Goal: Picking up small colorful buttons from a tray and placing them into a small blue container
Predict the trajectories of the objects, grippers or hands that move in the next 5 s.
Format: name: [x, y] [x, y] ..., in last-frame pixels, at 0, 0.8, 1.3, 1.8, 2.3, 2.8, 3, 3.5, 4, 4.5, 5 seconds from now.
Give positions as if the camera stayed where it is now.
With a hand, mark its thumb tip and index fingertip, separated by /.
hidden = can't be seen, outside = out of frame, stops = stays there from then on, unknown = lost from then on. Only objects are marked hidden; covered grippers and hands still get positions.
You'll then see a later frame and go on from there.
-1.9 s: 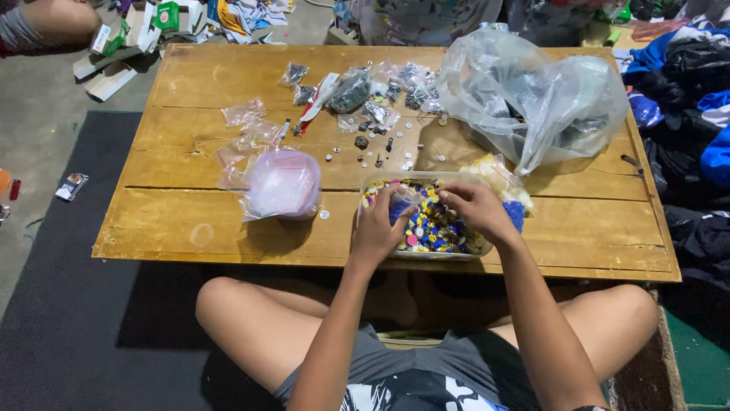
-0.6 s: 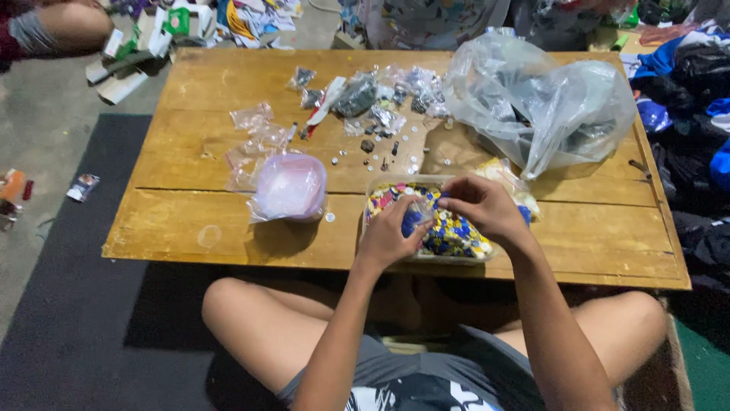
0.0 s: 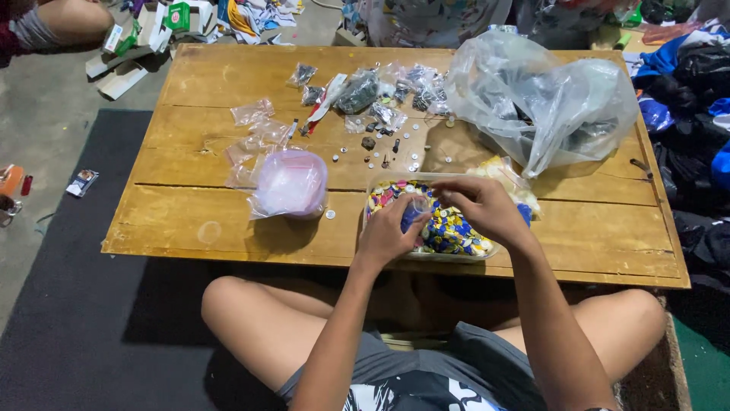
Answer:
left hand: [426, 221]/[420, 200] [421, 209]/[412, 196] [420, 208]/[411, 196] [422, 209]/[415, 196] [424, 210]/[416, 197] [417, 201]/[412, 194] [419, 202]/[411, 193] [424, 220]/[416, 204] [413, 225]/[419, 202] [418, 218]/[412, 203] [417, 234]/[421, 205]
right hand: [444, 193]/[431, 181] [423, 236]/[418, 214] [451, 200]/[442, 193] [452, 204]/[449, 191] [464, 195]/[455, 186] [433, 216]/[434, 209] [440, 213]/[434, 206] [445, 198]/[437, 185] [428, 204]/[416, 196] [424, 201]/[414, 198] [434, 210]/[429, 207]

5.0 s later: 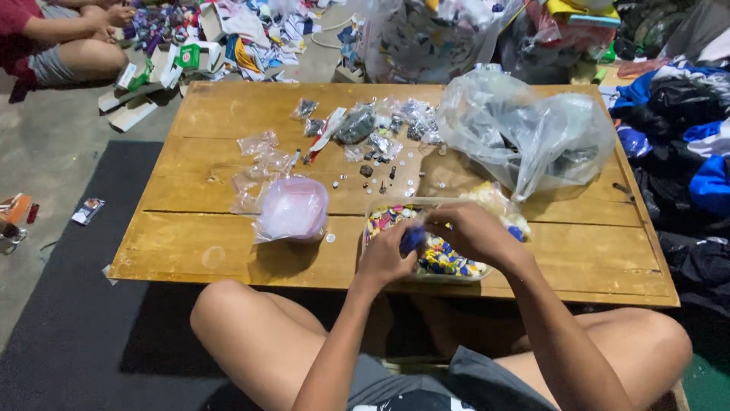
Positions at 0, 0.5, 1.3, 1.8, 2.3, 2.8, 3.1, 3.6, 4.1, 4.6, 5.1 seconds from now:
small clear bag of blue buttons: [413, 237] [415, 238] [414, 235] [402, 230] [400, 230] [402, 231] [398, 230] [397, 232] [399, 230] [399, 232] [402, 235]
left hand: [413, 254]/[416, 227] [419, 252]/[418, 236] [416, 238]/[412, 234] [418, 240]/[411, 210] [419, 225]/[409, 211] [424, 229]/[412, 215] [417, 223]/[406, 215] [418, 226]/[404, 216] [420, 226]/[406, 216] [420, 230]/[407, 220] [422, 232]/[410, 220]
right hand: [428, 231]/[424, 228] [435, 234]/[423, 229] [429, 229]/[423, 226] [416, 232]/[406, 228] [416, 259]/[414, 215] [423, 238]/[421, 223] [434, 224]/[431, 212] [439, 214]/[436, 212] [433, 213]/[427, 206] [437, 215]/[437, 204] [433, 222]/[430, 210]

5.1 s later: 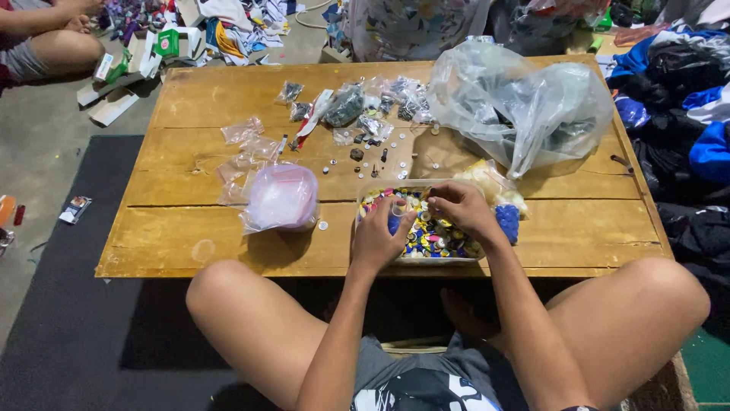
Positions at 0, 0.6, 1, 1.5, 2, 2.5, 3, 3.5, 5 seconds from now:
small clear bag of blue buttons: [397, 218] [399, 216] [399, 218] [399, 218] [400, 218] [403, 220] [412, 227] [405, 220] [392, 215]
left hand: [417, 214]/[404, 202] [419, 216]/[407, 203] [419, 215]/[406, 203] [417, 216]/[404, 203] [418, 217]/[406, 204] [420, 221]/[408, 205] [421, 238]/[419, 209] [421, 222]/[412, 207] [412, 207]/[400, 198]
right hand: [429, 203]/[425, 191] [434, 200]/[428, 191] [435, 221]/[436, 214] [441, 214]/[432, 207] [439, 209]/[438, 204] [456, 199]/[450, 194] [431, 219]/[419, 208] [456, 217]/[445, 202] [423, 239]/[430, 199]

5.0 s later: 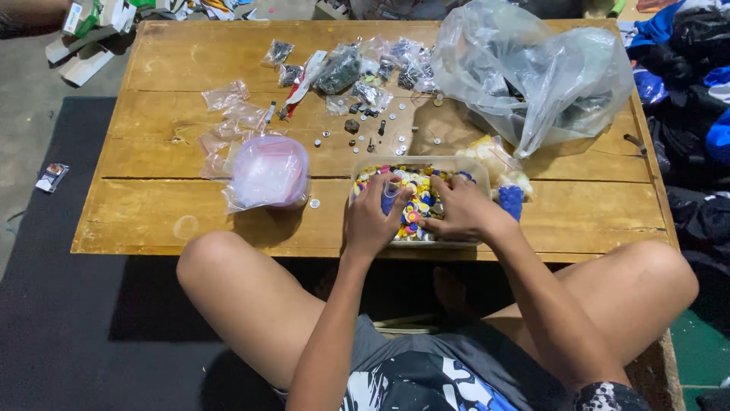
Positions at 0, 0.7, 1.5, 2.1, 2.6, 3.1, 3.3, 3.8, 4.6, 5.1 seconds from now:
small clear bag of blue buttons: [390, 199] [390, 198] [391, 199] [391, 199] [391, 199] [394, 201] [401, 204] stops
small blue button: hidden hidden hidden hidden hidden [435, 186] [430, 185] [422, 194] hidden hidden
left hand: [412, 191]/[398, 180] [413, 191]/[399, 180] [413, 192]/[400, 181] [413, 192]/[399, 181] [414, 192]/[400, 182] [416, 196]/[402, 183] [422, 207]/[408, 190] [418, 216]/[413, 191] [422, 212]/[413, 193] [424, 208]/[411, 190]
right hand: [422, 223]/[431, 179] [426, 203]/[415, 180] [437, 178]/[426, 175] [430, 204]/[419, 183] [428, 208]/[426, 200] [435, 193]/[432, 186] [435, 185]/[427, 177] [427, 193]/[419, 181] [434, 183]/[425, 173] [452, 174]/[434, 164]

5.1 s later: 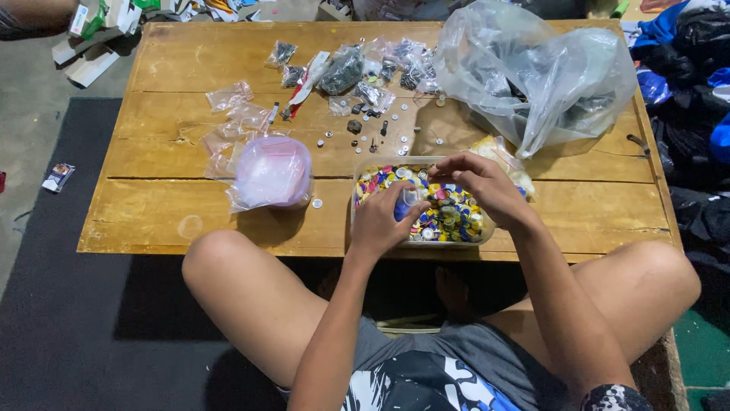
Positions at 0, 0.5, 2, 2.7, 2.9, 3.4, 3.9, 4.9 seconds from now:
right hand: [454, 174]/[436, 164] [418, 198]/[417, 170] [450, 233]/[425, 189] [436, 196]/[424, 181] [444, 187]/[432, 175] [456, 194]/[446, 192] [454, 198]/[451, 194] [443, 155]/[442, 131]

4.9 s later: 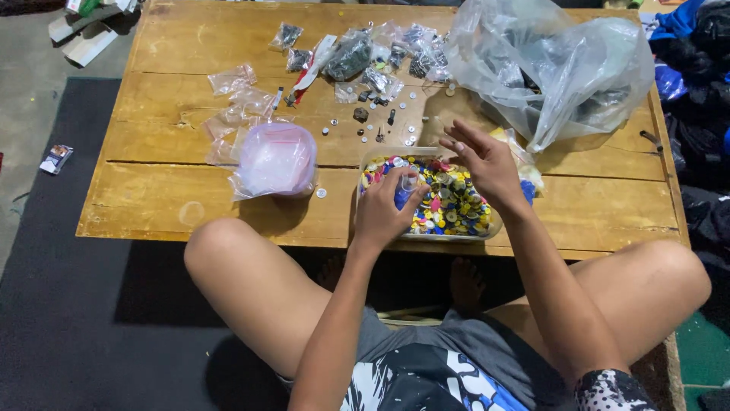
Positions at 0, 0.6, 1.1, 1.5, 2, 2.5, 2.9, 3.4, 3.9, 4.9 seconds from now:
small clear bag of blue buttons: [405, 192] [404, 192] [410, 197] [405, 194] [393, 184] [400, 184] [405, 191] [403, 189] [376, 182] [369, 181]
left hand: [428, 190]/[414, 175] [429, 191]/[415, 176] [437, 200]/[421, 181] [425, 187]/[422, 185] [418, 179]/[398, 163] [421, 180]/[408, 163] [426, 191]/[415, 170] [417, 183]/[418, 173] [391, 169]/[383, 158] [374, 170]/[376, 159]
right hand: [453, 146]/[453, 121] [456, 192]/[454, 184] [448, 180]/[443, 167] [444, 170]/[439, 163] [426, 192]/[422, 184] [434, 183]/[429, 176] [440, 176]/[434, 172] [443, 168]/[438, 161] [406, 213]/[396, 187] [415, 212]/[406, 197]

